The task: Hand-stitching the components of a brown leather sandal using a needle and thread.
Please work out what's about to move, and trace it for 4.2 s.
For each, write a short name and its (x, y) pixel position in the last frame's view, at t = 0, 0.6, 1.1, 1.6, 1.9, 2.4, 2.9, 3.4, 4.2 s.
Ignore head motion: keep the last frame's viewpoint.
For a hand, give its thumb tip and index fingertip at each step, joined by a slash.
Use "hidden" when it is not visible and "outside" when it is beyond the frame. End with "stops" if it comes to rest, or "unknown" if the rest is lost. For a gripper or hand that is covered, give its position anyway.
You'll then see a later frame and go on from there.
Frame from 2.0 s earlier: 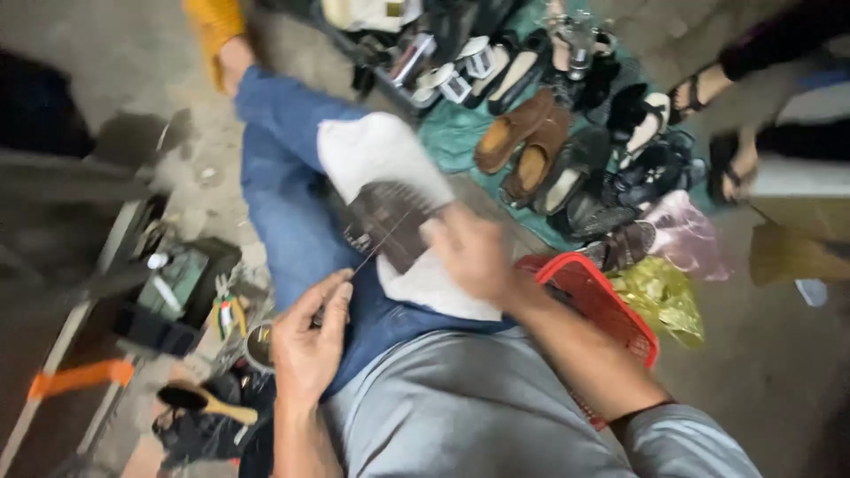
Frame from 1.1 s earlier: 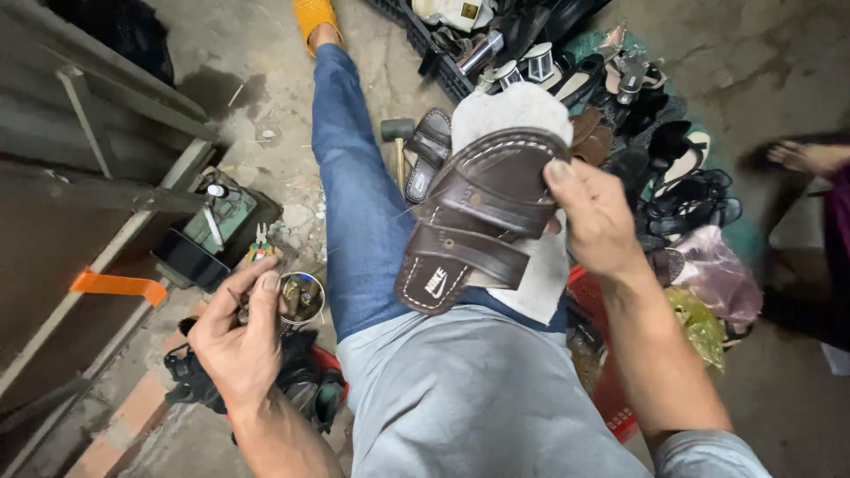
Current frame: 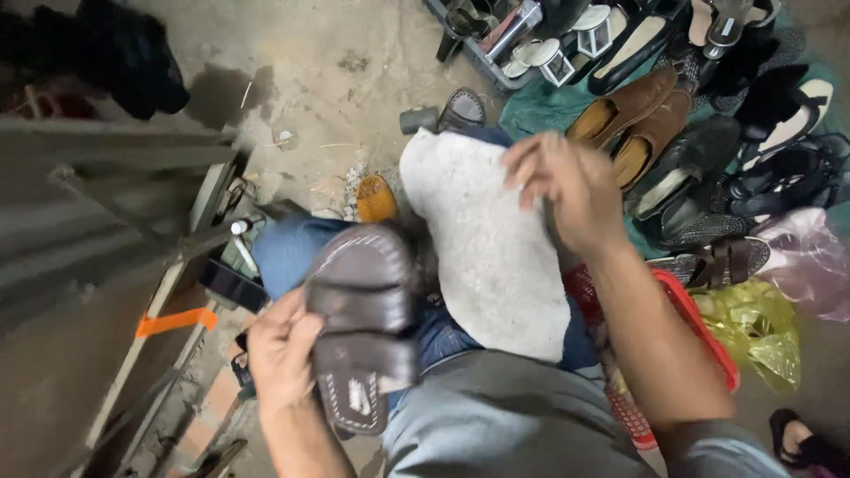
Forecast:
brown leather Nike sandal: (361, 325) (334, 352) (331, 336) (327, 322) (353, 306) (432, 327) (467, 268) (471, 247) (472, 240)
dark brown leather sandal: (461, 114) (433, 166) (427, 170) (511, 166) (584, 217) stops
stitching awl (needle with handle): hidden hidden hidden hidden hidden (350, 318) (363, 271) (454, 240) (463, 218)
left hand: (316, 319)/(315, 287) (292, 370)/(292, 333) unknown
right hand: (547, 141)/(516, 169) (447, 186)/(448, 148) (439, 170)/(438, 145) (522, 167)/(521, 160) (595, 202)/(609, 180) (480, 285)/(455, 291) (504, 231)/(496, 236) (498, 222)/(490, 219) (499, 217)/(492, 223)

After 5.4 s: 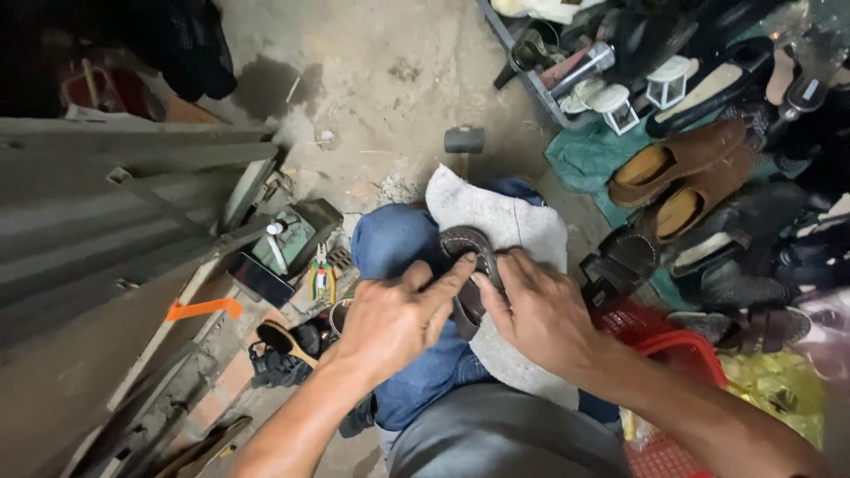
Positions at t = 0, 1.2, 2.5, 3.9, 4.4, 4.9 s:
brown leather Nike sandal: (467, 276) (449, 296) (458, 308) (474, 276) stops
stitching awl (needle with handle): (445, 276) (426, 293) (413, 304) (397, 315) (407, 309) (425, 311)
dark sewing thread: (515, 219) (495, 266) hidden hidden hidden hidden
left hand: (443, 291)/(476, 267) (431, 297)/(441, 298) (437, 305)/(400, 324) (425, 302)/(431, 303) (437, 291)/(445, 289) (469, 304)/(457, 279)
right hand: (475, 276)/(499, 281) (524, 267)/(518, 237) (470, 308)/(424, 282) (490, 284)/(501, 284) (496, 284)/(504, 281) (501, 284)/(504, 282)

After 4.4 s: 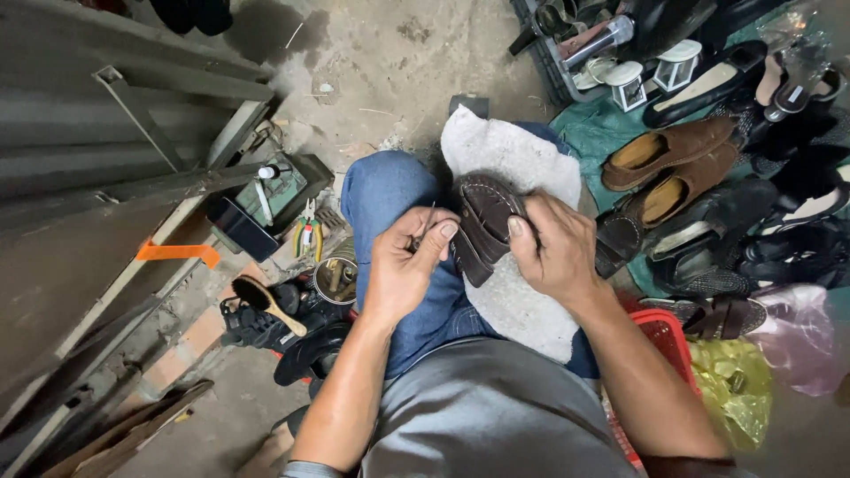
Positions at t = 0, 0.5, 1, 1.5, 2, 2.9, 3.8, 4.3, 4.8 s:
brown leather Nike sandal: (486, 226) (486, 226) (484, 225) (486, 225) (489, 227) (485, 225) (478, 229) (463, 236) (474, 234)
stitching awl (needle with handle): (418, 239) (436, 244) (460, 252) (454, 226) (457, 206) (435, 208) (349, 294) (251, 303) (423, 267)
left hand: (452, 223)/(459, 223) (482, 239)/(471, 215) (490, 253)/(493, 252) (472, 217)/(459, 243) (478, 200)/(474, 195) (464, 194)/(458, 184) (384, 304)/(373, 317) (274, 289)/(263, 285) (448, 259)/(455, 233)
right hand: (513, 217)/(516, 221) (519, 216)/(517, 221) (522, 214)/(519, 224) (521, 203)/(523, 220) (525, 202)/(530, 226) (526, 200)/(529, 224) (516, 211)/(513, 218) (670, 170)/(673, 163) (490, 240)/(494, 230)

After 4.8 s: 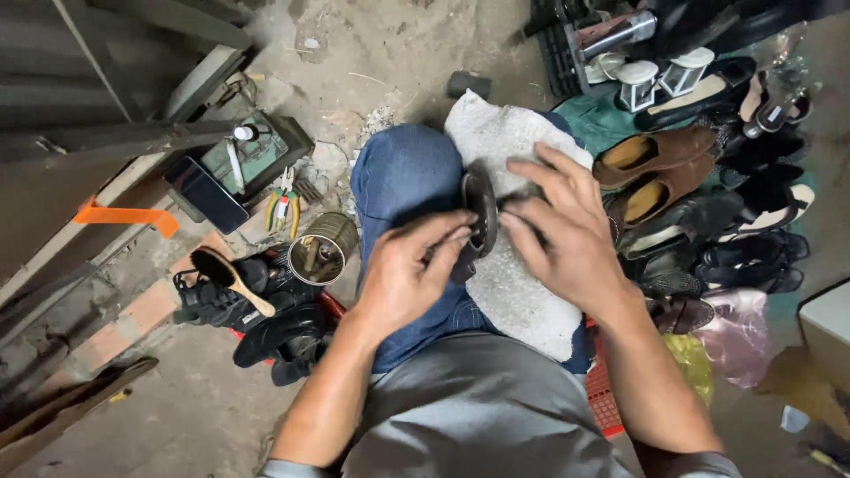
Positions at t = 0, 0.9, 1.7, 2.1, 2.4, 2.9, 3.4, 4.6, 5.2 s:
brown leather Nike sandal: (477, 219) (501, 216) (501, 205) (525, 212) (509, 209) (509, 208) (514, 209) (493, 208) (487, 205)
stitching awl (needle with handle): (432, 252) (508, 272) (534, 252) (541, 215) (556, 201) (560, 196) (558, 195) (472, 205) (491, 183)
left hand: (459, 245)/(470, 218) (511, 257)/(540, 227) (541, 237)/(564, 213) (524, 248)/(548, 213) (538, 234)/(563, 209) (550, 221)/(577, 196) (541, 221)/(568, 198) (480, 202)/(518, 180) (487, 194)/(522, 174)
right hand: (504, 228)/(510, 219) (654, 242)/(627, 270) (549, 228)/(570, 244) (594, 201)/(603, 223) (588, 196)/(574, 206) (578, 193)/(571, 217) (560, 201)/(581, 219) (521, 185)/(538, 207) (514, 183)/(527, 183)

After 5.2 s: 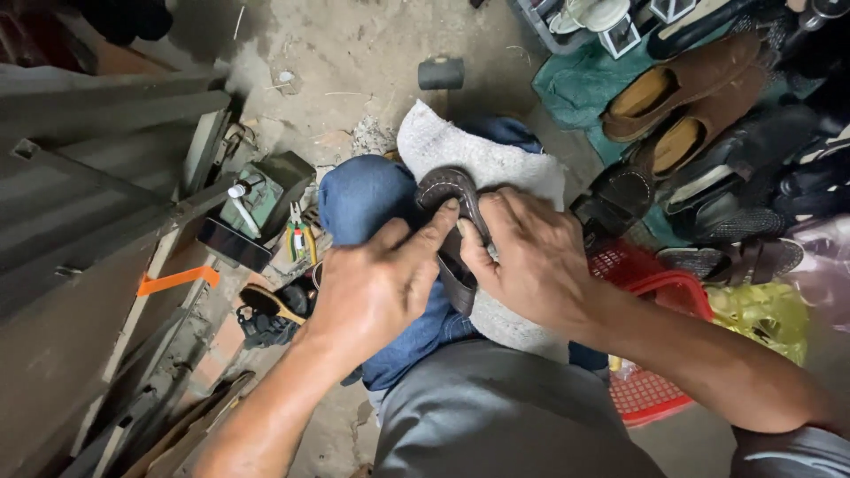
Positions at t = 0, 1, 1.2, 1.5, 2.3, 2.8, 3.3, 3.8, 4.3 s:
brown leather Nike sandal: (454, 232) (440, 277) (440, 272) (441, 269) (435, 262) (442, 271) (440, 265) stops
stitching awl (needle with handle): (425, 232) (403, 259) (393, 259) (405, 245) (397, 241) (404, 235) (378, 237) (359, 269) (358, 273)
dark sewing thread: hidden hidden (509, 223) (468, 213) (450, 244) (432, 249) (418, 253) (407, 257) (399, 258)
left hand: (423, 245)/(459, 213) (403, 270)/(423, 249) (392, 270)/(408, 248) (412, 252)/(416, 237) (411, 246)/(417, 238) (425, 248)/(407, 237) (412, 233)/(370, 238) (376, 261)/(371, 277) (374, 259)/(377, 284)
right hand: (462, 217)/(479, 212) (462, 267)/(470, 248) (582, 198)/(588, 205) (493, 228)/(492, 185) (500, 258)/(485, 258) (490, 236)/(416, 207) (464, 237)/(417, 212) (519, 258)/(483, 251) (441, 286)/(426, 251)

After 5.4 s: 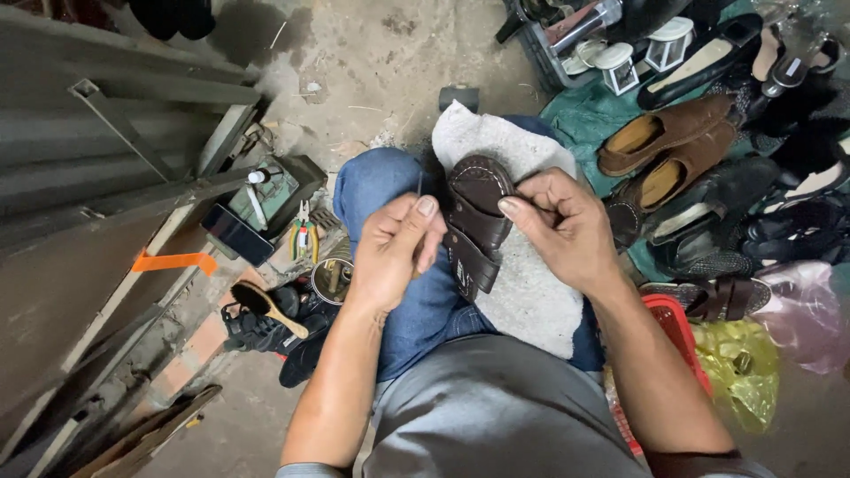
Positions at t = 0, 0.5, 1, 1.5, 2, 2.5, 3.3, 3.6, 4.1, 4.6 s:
brown leather Nike sandal: (477, 223) (484, 225) (481, 225) (479, 218) (479, 225) (480, 224) (458, 229) (460, 231) (480, 209) (492, 205)
stitching awl (needle with handle): (417, 199) (457, 206) (449, 200) (457, 240) (462, 202) (405, 250) (370, 258) (422, 247) (472, 262) (476, 252)
dark sewing thread: hidden hidden hidden (362, 242) hidden hidden (524, 187) (502, 191) (373, 235) (366, 231)
left hand: (425, 200)/(443, 229) (490, 197)/(485, 188) (465, 194)/(452, 214) (488, 226)/(476, 246) (468, 186)/(466, 190) (418, 259)/(421, 270) (399, 242)/(379, 199) (448, 243)/(455, 216) (495, 235)/(506, 215) (502, 226)/(512, 209)
right hand: (508, 205)/(515, 200) (508, 205)/(515, 198) (507, 204)/(515, 199) (505, 200)/(515, 202) (508, 198)/(517, 200) (513, 200)/(523, 201) (579, 176)/(597, 156) (503, 207)/(511, 165) (638, 167)/(624, 208) (523, 237)/(543, 225)

